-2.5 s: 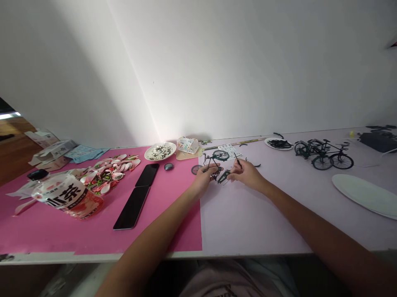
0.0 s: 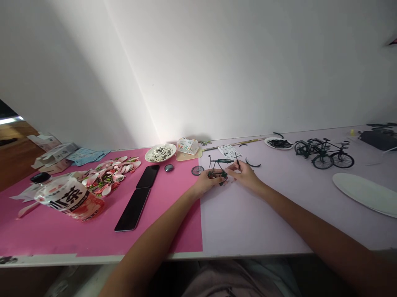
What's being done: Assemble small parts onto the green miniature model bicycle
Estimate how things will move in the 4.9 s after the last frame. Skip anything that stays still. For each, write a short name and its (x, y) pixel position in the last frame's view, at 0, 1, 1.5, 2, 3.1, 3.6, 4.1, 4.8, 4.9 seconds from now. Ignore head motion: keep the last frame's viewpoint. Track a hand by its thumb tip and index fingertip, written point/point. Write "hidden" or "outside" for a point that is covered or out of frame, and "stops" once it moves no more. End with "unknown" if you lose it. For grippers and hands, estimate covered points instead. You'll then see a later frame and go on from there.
small dark screwdriver: (238, 162) (236, 168) (236, 171) (235, 171) (229, 172) stops
right hand: (225, 169)/(238, 169) (232, 171)/(231, 172) (232, 172)/(232, 172) (233, 172)/(234, 173) (224, 174)/(224, 175) (224, 173)/(225, 173) (224, 172)/(225, 170) stops

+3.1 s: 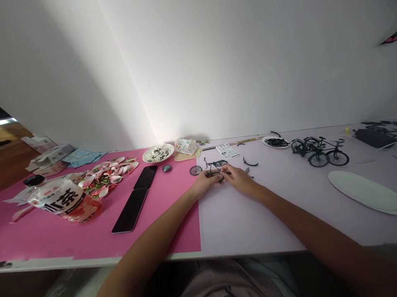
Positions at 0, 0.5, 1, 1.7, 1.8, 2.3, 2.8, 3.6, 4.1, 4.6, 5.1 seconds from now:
left hand: (225, 176)/(224, 173) (225, 176)/(225, 172) (227, 177)/(226, 172) (227, 177)/(224, 172) (227, 177)/(225, 173) (228, 178)/(224, 172) (224, 176)/(221, 172) (221, 172)/(216, 169) stops

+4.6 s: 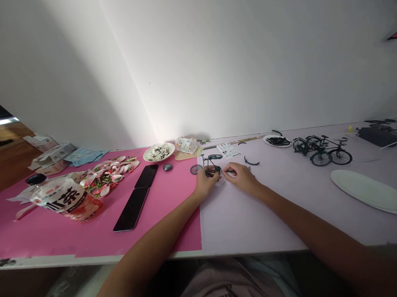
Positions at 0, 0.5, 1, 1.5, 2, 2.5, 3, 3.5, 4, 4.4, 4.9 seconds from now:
right hand: (224, 174)/(225, 175) (224, 174)/(223, 175) (224, 174)/(224, 174) (227, 167)/(221, 166) (225, 169)/(222, 169) (227, 169)/(223, 169) (229, 165)/(225, 164) (224, 170)/(222, 170) (225, 172)/(223, 171) stops

